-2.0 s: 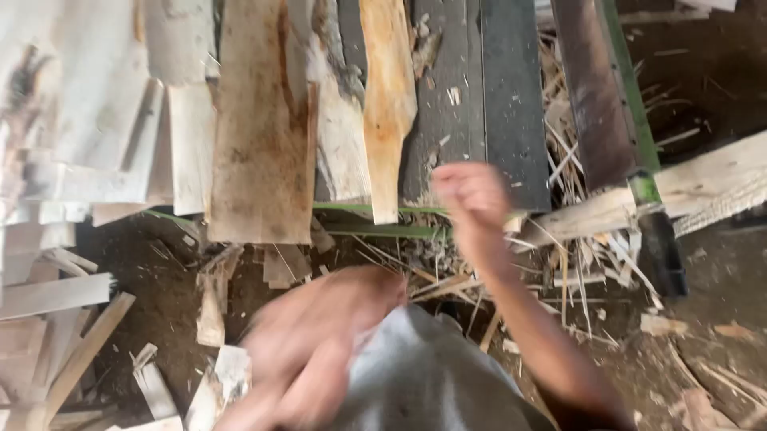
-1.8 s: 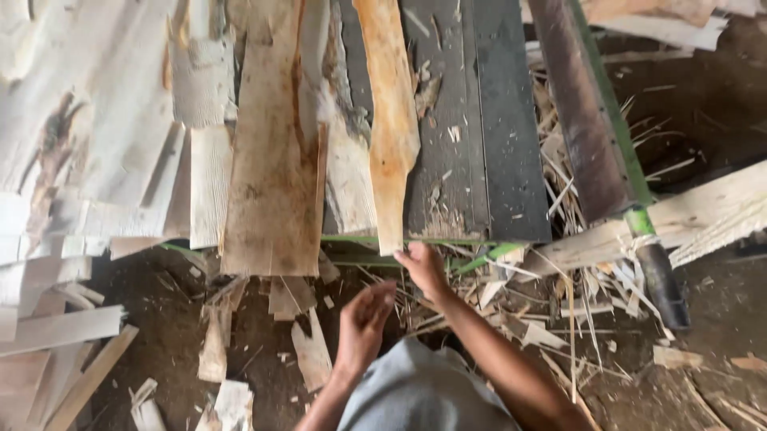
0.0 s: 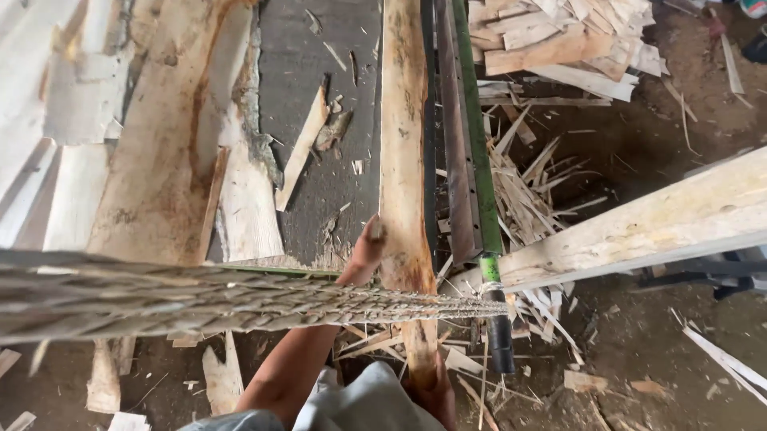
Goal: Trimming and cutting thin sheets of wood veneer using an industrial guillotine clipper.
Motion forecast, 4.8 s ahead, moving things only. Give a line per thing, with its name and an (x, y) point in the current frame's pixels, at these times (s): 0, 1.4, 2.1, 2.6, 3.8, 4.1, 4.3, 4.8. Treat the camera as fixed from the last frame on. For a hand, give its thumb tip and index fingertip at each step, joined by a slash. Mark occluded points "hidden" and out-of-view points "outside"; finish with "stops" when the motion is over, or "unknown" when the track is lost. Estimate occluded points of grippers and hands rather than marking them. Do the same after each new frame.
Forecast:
long pale veneer strip: (404, 180) (408, 194) (405, 193) (403, 192) (404, 190) (399, 181) (400, 182) (394, 192)
green guillotine blade arm with handle: (469, 144) (440, 165) (428, 156) (420, 158) (413, 150) (411, 159) (414, 157) (437, 142)
left hand: (385, 234)/(378, 214) (392, 237)/(385, 210) (391, 239)/(382, 209) (390, 237)/(382, 207) (392, 235)/(388, 208) (402, 236)/(391, 210) (407, 234)/(387, 207) (391, 237)/(393, 233)
right hand: outside/(432, 396) (452, 334)/(469, 304) (459, 330)/(468, 309) (458, 339)/(467, 312) (452, 334)/(463, 318) (437, 340)/(449, 319) (439, 339)/(450, 323) (465, 330)/(458, 327)

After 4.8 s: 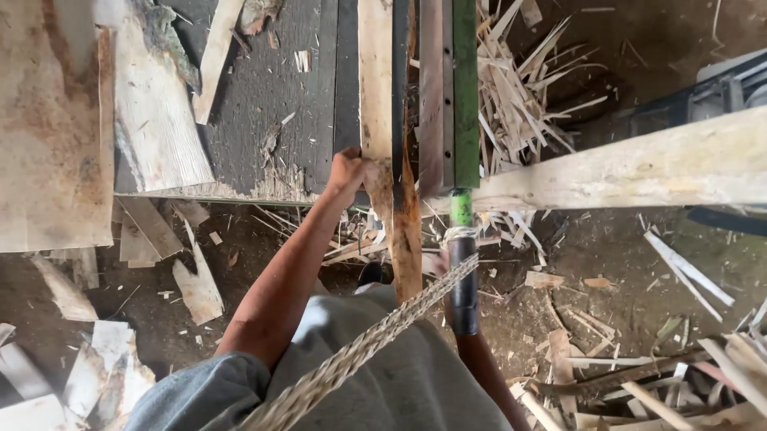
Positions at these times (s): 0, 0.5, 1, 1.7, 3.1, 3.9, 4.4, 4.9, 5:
long pale veneer strip: (376, 108) (340, 89) (269, 65) (197, 71) (177, 116) (117, 146) (141, 220) (40, 254) outside
narrow orange-stained veneer offcut: (410, 198) (410, 212) (491, 146) (429, 5) outside stops
green guillotine blade arm with handle: (453, 102) (453, 102) (453, 102) (453, 102) (459, 113) (450, 76) outside stops
left hand: (372, 164)/(375, 158) (365, 166)/(361, 154) (323, 179)/(312, 168) (288, 195)/(287, 182) (321, 129)/(314, 128) (314, 134)/(306, 133) (327, 234)/(328, 229) (185, 305)/(189, 292) (75, 357)/(81, 338)
right hand: (449, 272)/(442, 265) (417, 255)/(425, 249) (472, 252)/(478, 244) (435, 66)/outside (455, 282)/(471, 250) (429, 268)/(440, 252) (409, 254)/(417, 228) (359, 274)/(358, 262) (299, 301)/(293, 282)

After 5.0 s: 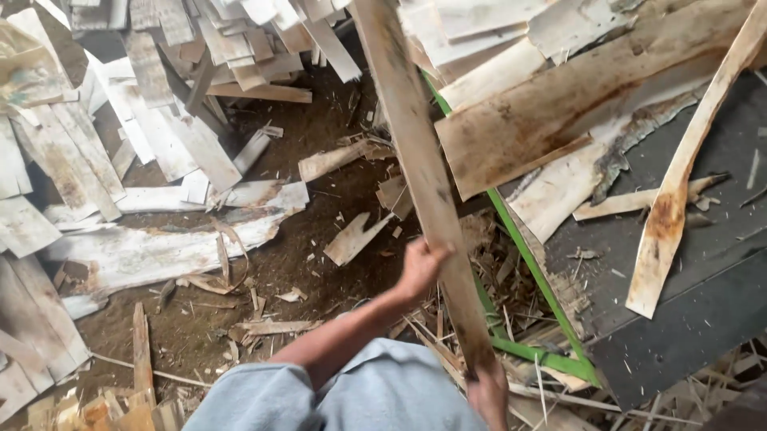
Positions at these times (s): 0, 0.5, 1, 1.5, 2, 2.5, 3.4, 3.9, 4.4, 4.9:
narrow orange-stained veneer offcut: (681, 162) (681, 162) (681, 162) (681, 162) (681, 162) (744, 229) (749, 345) (741, 351) (737, 348) (716, 353)
left hand: (451, 249)/(452, 243) (420, 213)/(425, 214) (551, 307)/(544, 289) (615, 296)/(588, 265) (633, 301)/(615, 266) (654, 291)/(670, 271) (579, 403)/(601, 375) (585, 408)/(599, 378) (585, 406)/(601, 380) (575, 403)/(590, 380)
right hand: (478, 362)/(483, 347) (414, 268)/(418, 255) (492, 386)/(497, 376) outside outside/(499, 426) outside outside outside outside outside

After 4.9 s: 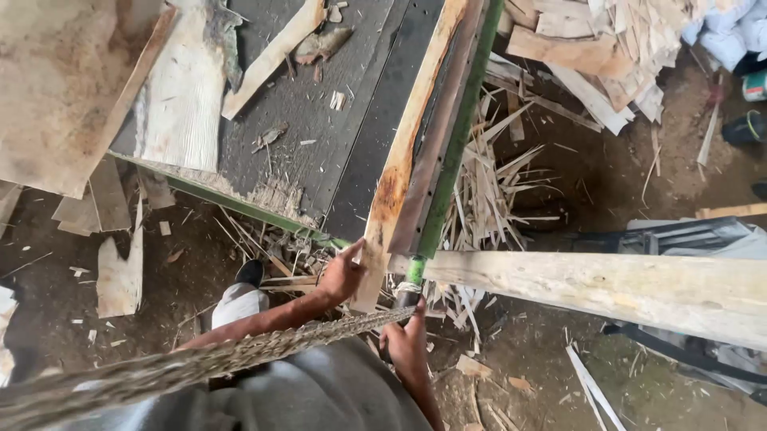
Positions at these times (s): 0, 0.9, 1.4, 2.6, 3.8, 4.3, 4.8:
narrow orange-stained veneer offcut: (401, 150) (409, 131) (415, 136) (408, 130) hidden hidden hidden
wide tan veneer sheet with knot hole: (62, 93) (62, 93) (62, 93) (62, 93) (62, 93) outside (63, 47)
green guillotine blade arm with handle: (455, 134) (462, 138) (463, 155) (472, 134) (471, 108) stops
left hand: (361, 270)/(361, 238) (378, 214)/(381, 185) (385, 202)/(388, 177) (329, 253)/(328, 252) outside outside outside
right hand: (391, 321)/(414, 290) (421, 329)/(443, 296) (427, 323)/(449, 296) (406, 341)/(424, 324) (84, 239)/(107, 219) (71, 230)/(91, 219) (109, 225)/(153, 213)

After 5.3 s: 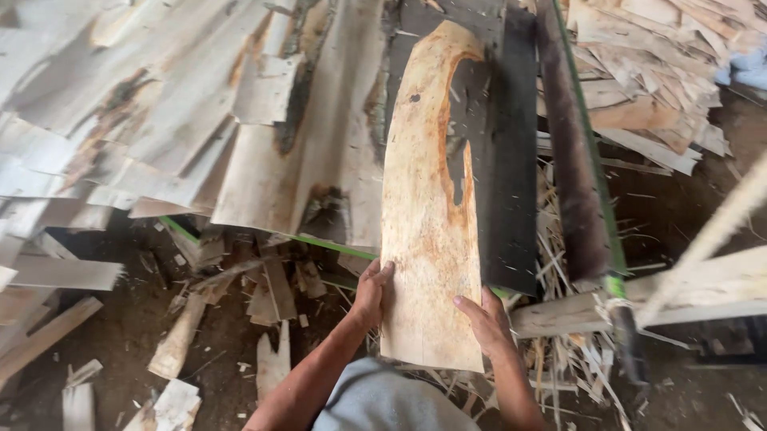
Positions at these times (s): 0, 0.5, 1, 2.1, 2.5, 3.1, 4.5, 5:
wide tan veneer sheet with knot hole: (422, 204) (501, 215) (545, 204) (548, 200) (519, 197) (512, 207) (536, 199) (530, 202)
green guillotine blade arm with handle: (580, 156) (580, 156) (580, 156) (580, 156) (580, 156) (578, 163) (567, 174) (571, 179)
left hand: (392, 265)/(397, 256) (471, 302)/(465, 274) (545, 282)/(541, 261) (523, 269)/(516, 271) (483, 276)/(472, 256) (475, 305)/(474, 301) (522, 276)/(504, 258) (508, 269)/(496, 254)
right hand: (456, 300)/(458, 284) (517, 323)/(538, 308) (553, 318)/(523, 287) (524, 296)/(525, 280) (581, 319)/(567, 309) (620, 315)/(616, 299) (602, 314)/(607, 290) (615, 315)/(614, 293)

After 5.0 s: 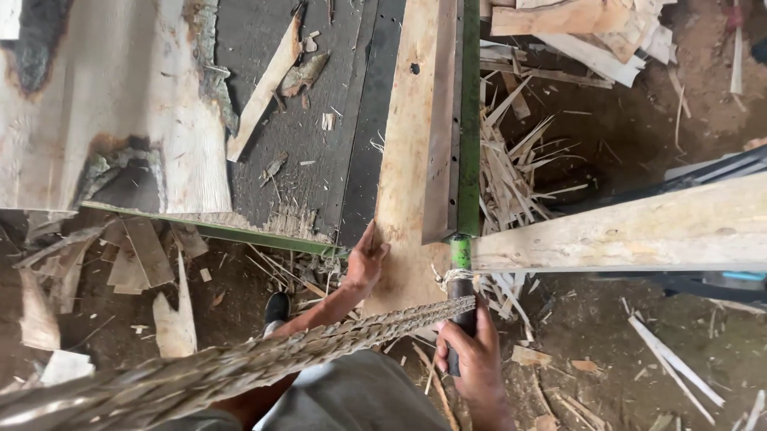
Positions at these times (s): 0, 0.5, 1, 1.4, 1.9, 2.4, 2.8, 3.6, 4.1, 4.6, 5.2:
wide tan veneer sheet with knot hole: (405, 156) (401, 149) (401, 150) (402, 146) (402, 125) (402, 132) (405, 134) (395, 141) (396, 147) (384, 137) (365, 129)
green guillotine blade arm with handle: (457, 123) (445, 119) (436, 122) (435, 120) (434, 120) (439, 125) (446, 120) (438, 137) (431, 153) (434, 136) (443, 105)
left hand: (378, 241)/(371, 220) (386, 233)/(374, 211) (387, 231)/(373, 209) (384, 226)/(378, 199) (388, 191)/(377, 159) (387, 186)/(381, 156) (391, 186)/(381, 187) (378, 193)/(378, 158) (384, 192)/(377, 155) (367, 199)/(350, 160) (346, 208)/(349, 209)
right hand: (443, 324)/(456, 289) (437, 316)/(448, 281) (420, 316)/(435, 286) (416, 311)/(429, 285) (415, 307)/(429, 287) (418, 305)/(437, 286) (443, 310)/(453, 295) (421, 300)/(431, 284) (408, 303)/(420, 291) (415, 311)/(429, 296) (337, 296)/(339, 293)

